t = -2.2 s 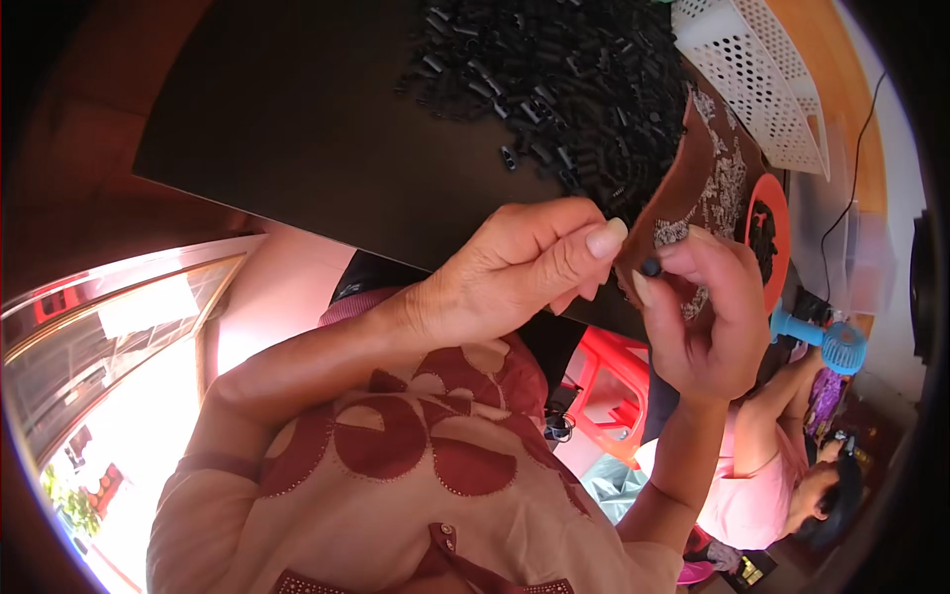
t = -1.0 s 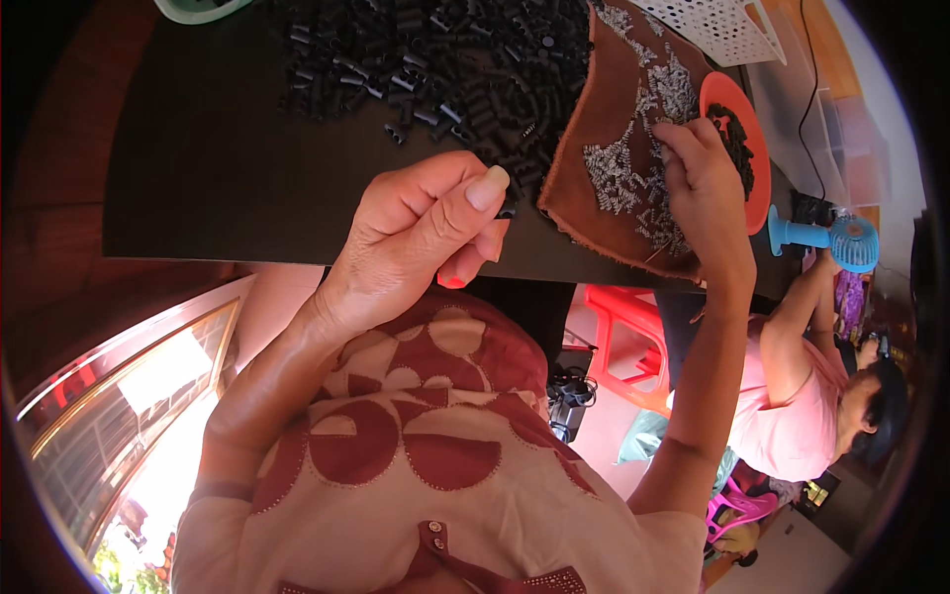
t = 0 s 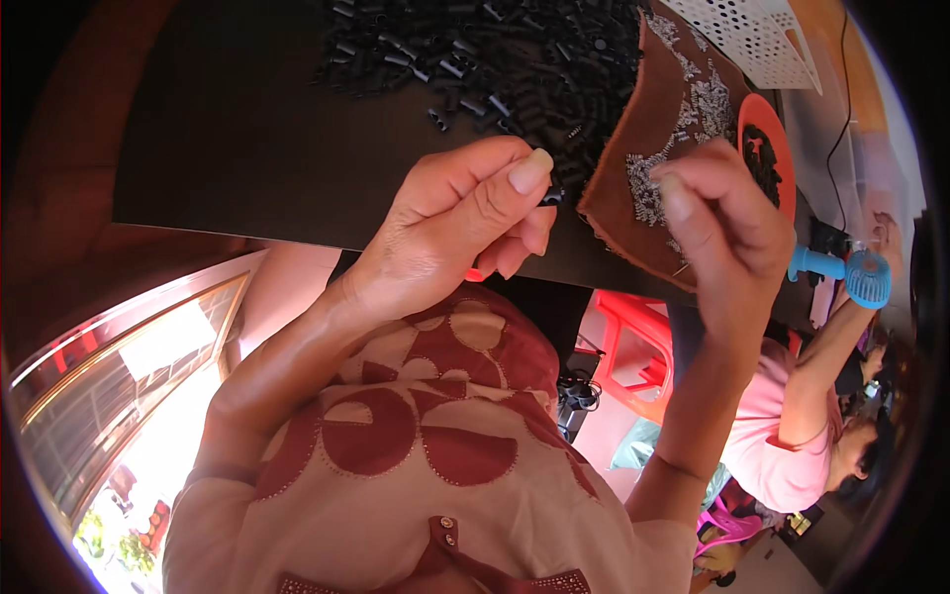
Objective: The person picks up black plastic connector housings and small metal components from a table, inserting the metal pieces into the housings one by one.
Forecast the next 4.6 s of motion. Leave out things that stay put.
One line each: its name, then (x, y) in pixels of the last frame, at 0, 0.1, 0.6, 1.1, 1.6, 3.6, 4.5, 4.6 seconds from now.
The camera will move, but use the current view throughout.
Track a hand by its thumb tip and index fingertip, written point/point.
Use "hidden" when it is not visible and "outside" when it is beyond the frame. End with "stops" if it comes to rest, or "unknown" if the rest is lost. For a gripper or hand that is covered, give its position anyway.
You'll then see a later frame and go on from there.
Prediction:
black plastic plunger: (552, 196) (548, 194) (546, 192) (549, 172) (560, 180) (549, 223) (549, 230) (548, 232)
small metal spring: (653, 183) (600, 194) hidden hidden hidden hidden hidden hidden
left hand: (530, 154)/(536, 214) (528, 154)/(542, 207) (522, 149)/(535, 216) (518, 136)/(540, 204) (532, 164)/(548, 198) (538, 187)/(549, 225) (544, 187)/(547, 233) (546, 185)/(545, 231)
right hand: (665, 180)/(666, 172) (622, 195)/(617, 180) (565, 195)/(566, 162) (563, 166)/(564, 137) (570, 22)/(562, 16) (586, 247)/(608, 232) (576, 252)/(594, 248) (574, 251)/(588, 247)

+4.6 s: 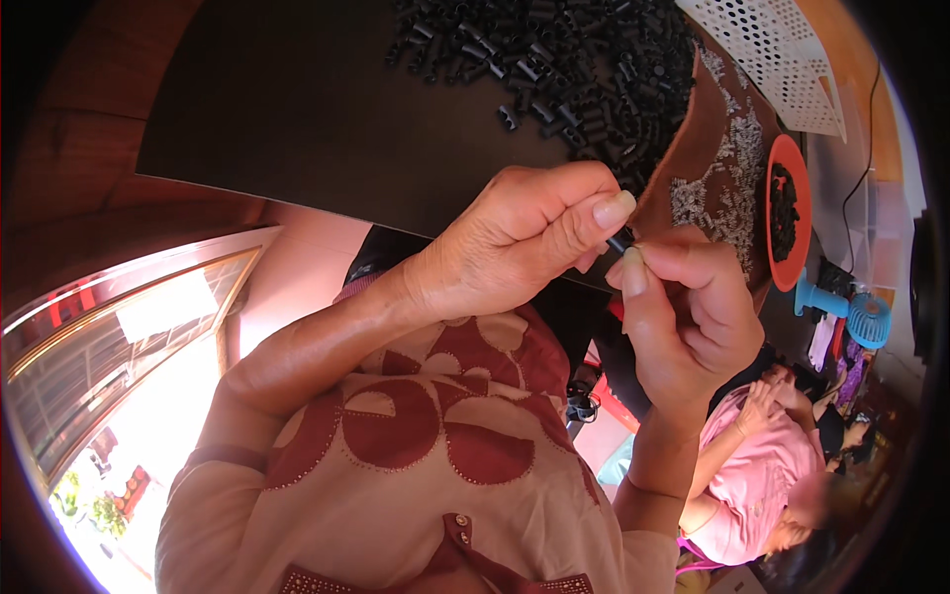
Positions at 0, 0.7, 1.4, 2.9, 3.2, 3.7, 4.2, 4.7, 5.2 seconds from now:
black plastic connector housing: (622, 249) (611, 268) hidden hidden hidden hidden hidden hidden hidden
black plastic plunger: hidden hidden hidden hidden hidden hidden hidden (611, 63) (630, 182)
left hand: (621, 197)/(605, 239) (616, 199)/(604, 237) (617, 196)/(590, 236) (598, 173)/(583, 238) (617, 187)/(593, 246) (630, 234)/(595, 255) (631, 240)/(589, 253) (635, 236)/(597, 249) (596, 140)/(613, 206)
right hand: (630, 262)/(647, 259) (583, 279)/(612, 267) (577, 270)/(610, 185) (770, 254)/(790, 235) (802, 198)/(817, 186) (652, 68)/(646, 55) (650, 63)/(639, 43) (618, 69)/(623, 61) (643, 188)/(645, 160)

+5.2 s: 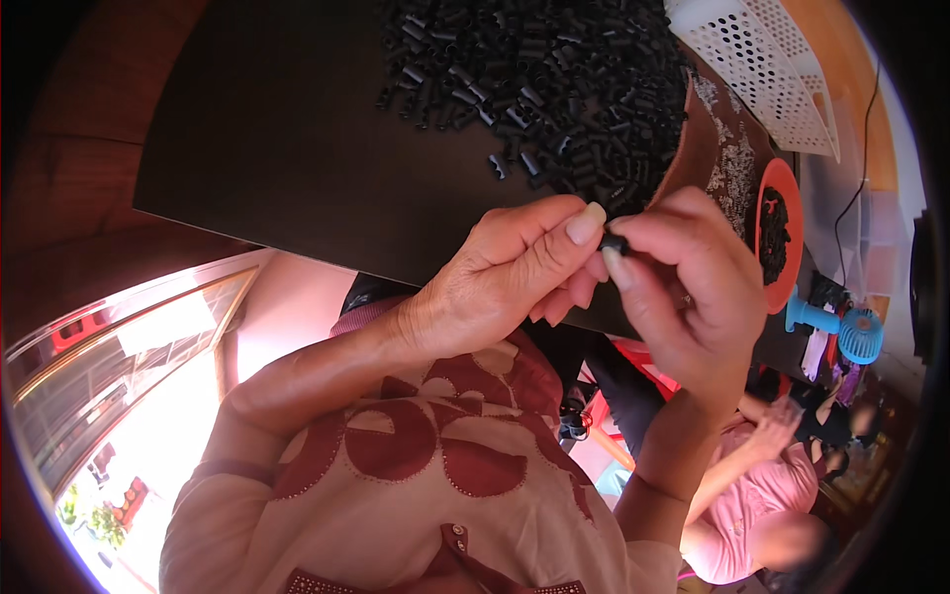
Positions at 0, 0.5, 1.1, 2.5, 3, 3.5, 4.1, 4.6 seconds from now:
black plastic plunger: (613, 244) (612, 273) hidden (601, 248) (611, 259) (613, 255) (614, 261) (609, 255)
left hand: (581, 205)/(597, 262) (597, 249)/(590, 281) (592, 262)/(591, 286) (579, 213)/(585, 267) (593, 226)/(592, 268) (597, 231)/(594, 273) (596, 234)/(590, 276) (591, 227)/(586, 269)
right hand: (626, 248)/(629, 226) (664, 90)/(656, 77) (734, 218)/(735, 206) (619, 255)/(623, 230) (678, 165)/(671, 139) (640, 93)/(620, 78) (642, 73)/(639, 69) (628, 73)/(634, 70)

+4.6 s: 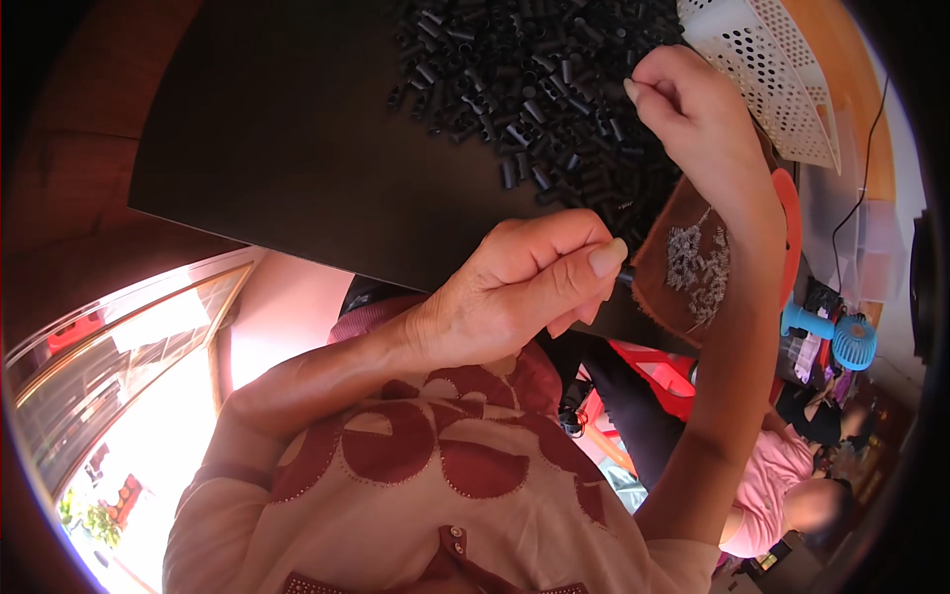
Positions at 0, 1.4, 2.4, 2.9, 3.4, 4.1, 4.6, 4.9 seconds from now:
black plastic plunger: (625, 276) (619, 311) (621, 316) (617, 318) (622, 322) (619, 325) (617, 336) (612, 335)
black plastic connector housing: hidden (648, 325) (630, 323) (629, 324) (632, 330) (623, 336) (622, 354) (618, 349)
left hand: (609, 250)/(600, 289) (605, 285)/(607, 308) (615, 299)/(614, 308) (610, 296)/(608, 318) (618, 301)/(603, 323) (623, 313)/(600, 331) (621, 314)/(612, 330) (615, 310)/(608, 329)
right hand: (646, 85)/(652, 83) (654, 333)/(674, 317) (629, 326)/(643, 330) (628, 333)/(645, 329) (629, 338)/(654, 332) (615, 345)/(638, 346) (597, 354)/(630, 349) (597, 352)/(629, 349)

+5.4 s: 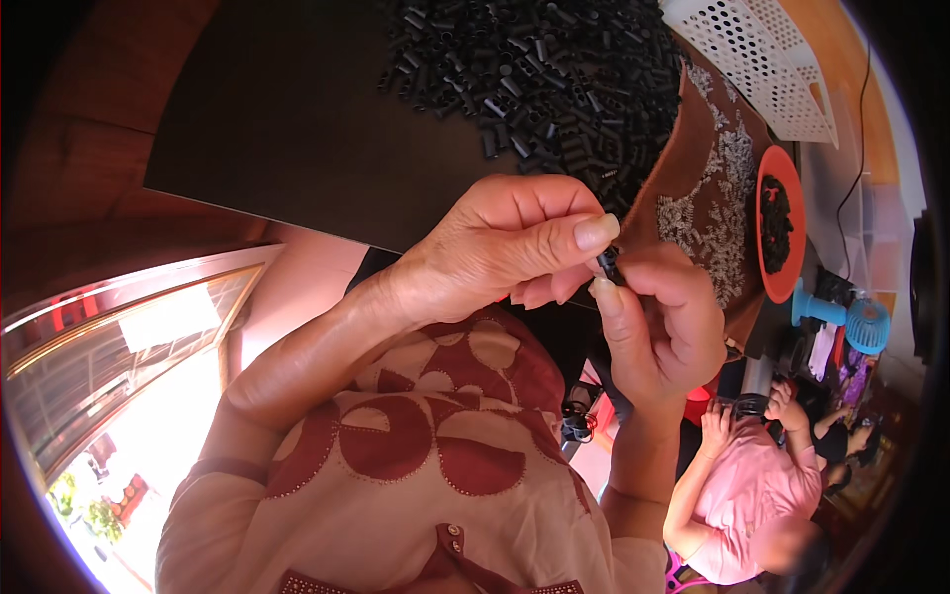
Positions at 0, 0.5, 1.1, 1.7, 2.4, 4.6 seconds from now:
left hand: (602, 217)/(600, 254) (613, 216)/(577, 271) (623, 228)/(585, 283) (610, 224)/(571, 282) (610, 219)/(580, 277) (576, 182)/(581, 238)
right hand: (587, 286)/(621, 270) (580, 279)/(607, 242) (581, 272)/(616, 260) (793, 210)/(796, 197) (617, 70)/(622, 57) (743, 178)/(732, 162)

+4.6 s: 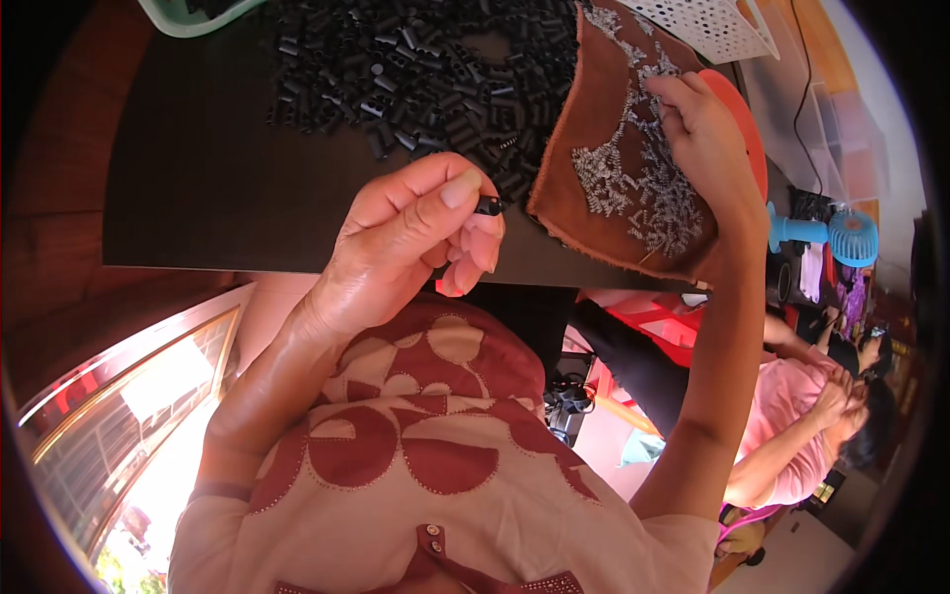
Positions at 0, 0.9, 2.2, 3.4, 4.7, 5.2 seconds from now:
black plastic plunger: (488, 205) (489, 198) (491, 206) (479, 209) (458, 192) (475, 205)
left hand: (451, 160)/(478, 214) (448, 153)/(481, 207) (460, 167)/(483, 227) (451, 180)/(469, 223) (421, 160)/(452, 190) (438, 171)/(468, 209)
right hand: (674, 111)/(659, 97) (669, 108)/(666, 99) (481, 219)/(488, 186) (502, 44)/(495, 32) (519, 156)/(524, 141) (533, 221)/(533, 197)

